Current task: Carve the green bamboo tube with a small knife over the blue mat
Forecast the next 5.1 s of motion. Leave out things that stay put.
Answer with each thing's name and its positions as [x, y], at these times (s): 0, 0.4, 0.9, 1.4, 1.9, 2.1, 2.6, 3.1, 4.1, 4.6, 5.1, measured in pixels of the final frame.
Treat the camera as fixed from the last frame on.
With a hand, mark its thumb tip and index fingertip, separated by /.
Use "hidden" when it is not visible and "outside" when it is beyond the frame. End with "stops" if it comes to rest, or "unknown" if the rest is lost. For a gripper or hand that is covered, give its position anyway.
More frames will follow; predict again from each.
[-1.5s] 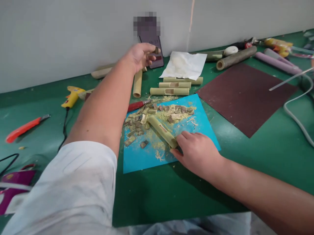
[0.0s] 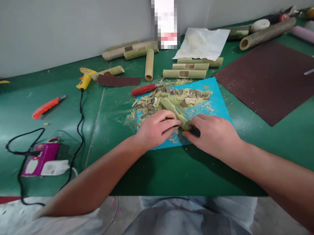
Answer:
green bamboo tube with a cut slot: [175, 114] [175, 114] [174, 114] [180, 115] [180, 116] [182, 115] [182, 116] [184, 112] [189, 116] stops
left hand: [176, 126]/[181, 124] [175, 121]/[178, 120] [174, 120]/[178, 119] [175, 121]/[178, 122] [173, 121]/[176, 123] [179, 129]/[181, 128] [179, 136]/[181, 132] [176, 135]/[178, 131] [176, 136]/[182, 134] [180, 132]/[184, 131] [180, 131]/[184, 130]
right hand: [186, 130]/[193, 131] [186, 131]/[189, 123] [185, 133]/[176, 118] [183, 135]/[182, 119] [186, 136]/[181, 119] [184, 135]/[184, 120] [186, 138]/[185, 123] [182, 134]/[184, 124] [184, 133]/[186, 125] stops

